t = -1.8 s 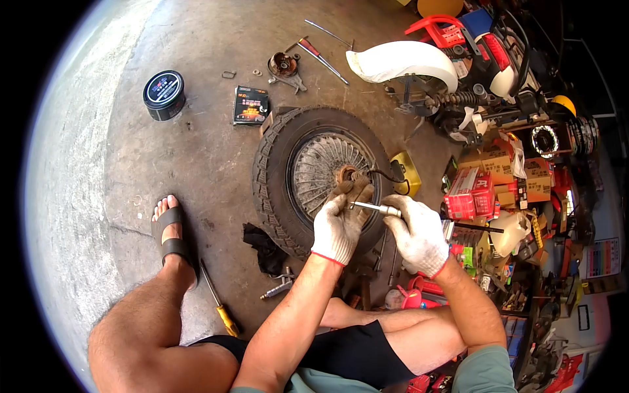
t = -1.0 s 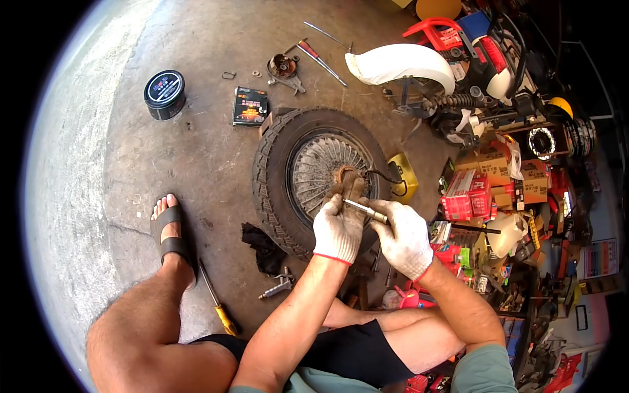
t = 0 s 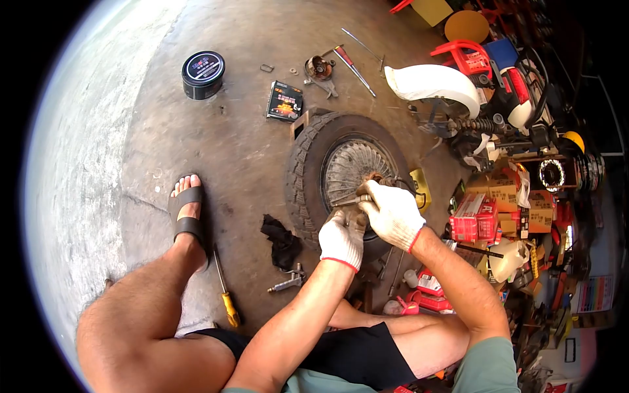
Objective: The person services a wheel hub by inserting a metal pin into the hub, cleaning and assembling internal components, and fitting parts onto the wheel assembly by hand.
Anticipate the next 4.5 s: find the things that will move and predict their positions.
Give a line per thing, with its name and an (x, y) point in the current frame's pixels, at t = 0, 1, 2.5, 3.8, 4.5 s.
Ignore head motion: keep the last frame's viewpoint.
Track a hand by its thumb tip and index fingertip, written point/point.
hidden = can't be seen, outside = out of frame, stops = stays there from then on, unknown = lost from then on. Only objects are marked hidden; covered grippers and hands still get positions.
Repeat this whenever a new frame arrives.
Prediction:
silver socket driver with hex bit: (361, 198) (355, 206) (352, 206) (356, 206) (417, 193)
left hand: (338, 211)/(347, 203) (341, 199)/(348, 216) (338, 200)/(350, 214) (339, 201)/(351, 211) (348, 192)/(364, 184)
right hand: (362, 203)/(365, 193) (350, 215)/(361, 199) (346, 212)/(359, 200) (362, 210)/(371, 202) (426, 198)/(425, 188)

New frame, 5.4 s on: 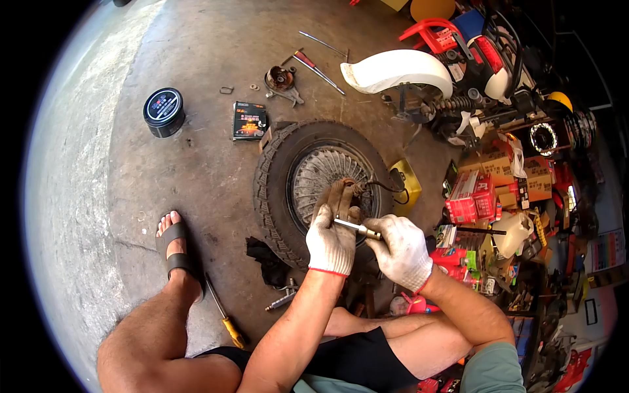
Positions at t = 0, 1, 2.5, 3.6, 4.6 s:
silver socket driver with hex bit: (363, 230) (362, 226) (385, 161) stops
left hand: (322, 205)/(330, 185) (324, 200)/(331, 185) (373, 163)/(365, 161) (367, 163)/(364, 160) (377, 169)/(378, 161)
right hand: (372, 239)/(372, 223) (367, 231)/(369, 228) (392, 161)/(398, 164) (391, 169)/(396, 169) (389, 160)/(397, 152)

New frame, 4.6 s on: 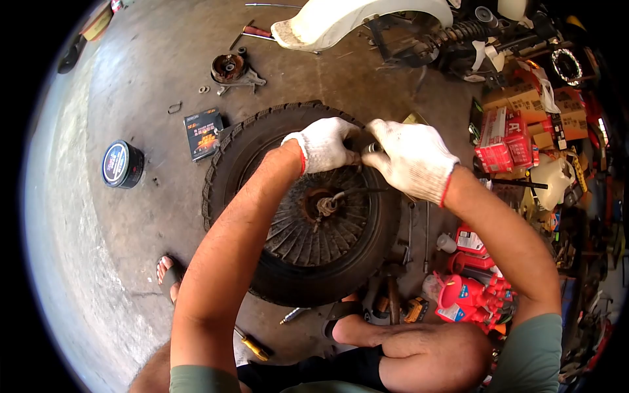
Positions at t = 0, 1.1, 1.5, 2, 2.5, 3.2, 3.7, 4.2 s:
silver socket driver with hex bit: (371, 149) (366, 148) (365, 147) (364, 148) (362, 150) (358, 147) (360, 152) (335, 131)
left hand: (357, 160)/(359, 144) (357, 158)/(356, 140) (359, 165)/(361, 149) (358, 163)/(360, 149) (355, 159)/(358, 149) (352, 152)/(352, 139) (291, 109)/(304, 83) (271, 108)/(278, 86)
right hand: (365, 151)/(378, 133) (360, 149)/(375, 135) (366, 155)/(381, 140) (361, 156)/(373, 137) (353, 160)/(367, 141) (365, 151)/(374, 136) (363, 149)/(379, 142) (339, 134)/(343, 122)

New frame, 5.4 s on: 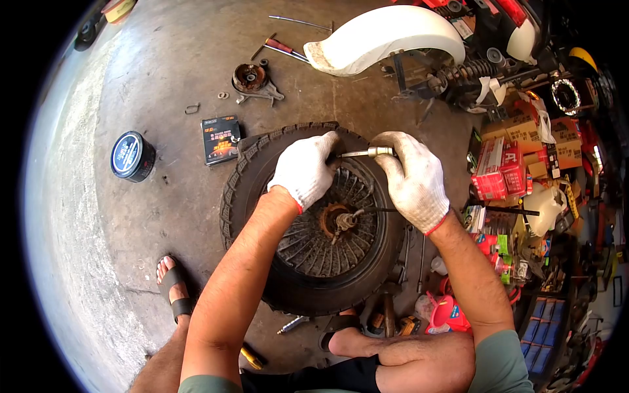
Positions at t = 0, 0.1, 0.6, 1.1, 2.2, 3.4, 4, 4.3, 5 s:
silver socket driver with hex bit: (372, 151) (370, 152) (357, 165) (377, 155) (359, 157) (315, 155) stops
left hand: (334, 160)/(334, 146) (333, 162)/(335, 149) (337, 160)/(337, 146) (331, 162)/(333, 152) (324, 161)/(331, 155) (300, 164)/(306, 151) (308, 168)/(306, 155) (307, 166)/(307, 153) (303, 167)/(305, 152)
right hand: (382, 155)/(382, 141) (378, 157)/(379, 143) (364, 170)/(363, 157) (386, 160)/(391, 146) (363, 163)/(367, 151) (312, 165)/(320, 149) (316, 159)/(322, 143) (331, 159)/(332, 142) (315, 160)/(319, 145)

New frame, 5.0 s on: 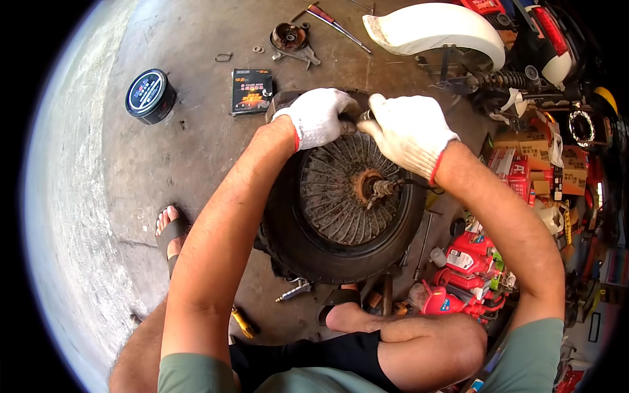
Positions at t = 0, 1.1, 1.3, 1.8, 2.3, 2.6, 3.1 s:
left hand: (351, 128)/(354, 114) (315, 97)/(306, 85) (315, 99)/(302, 93) stops
right hand: (372, 122)/(377, 109) (366, 133)/(368, 120) (359, 119)/(373, 115) (348, 112)/(370, 126) (350, 113)/(363, 134) (362, 134)/(369, 120) (363, 122)/(362, 106)

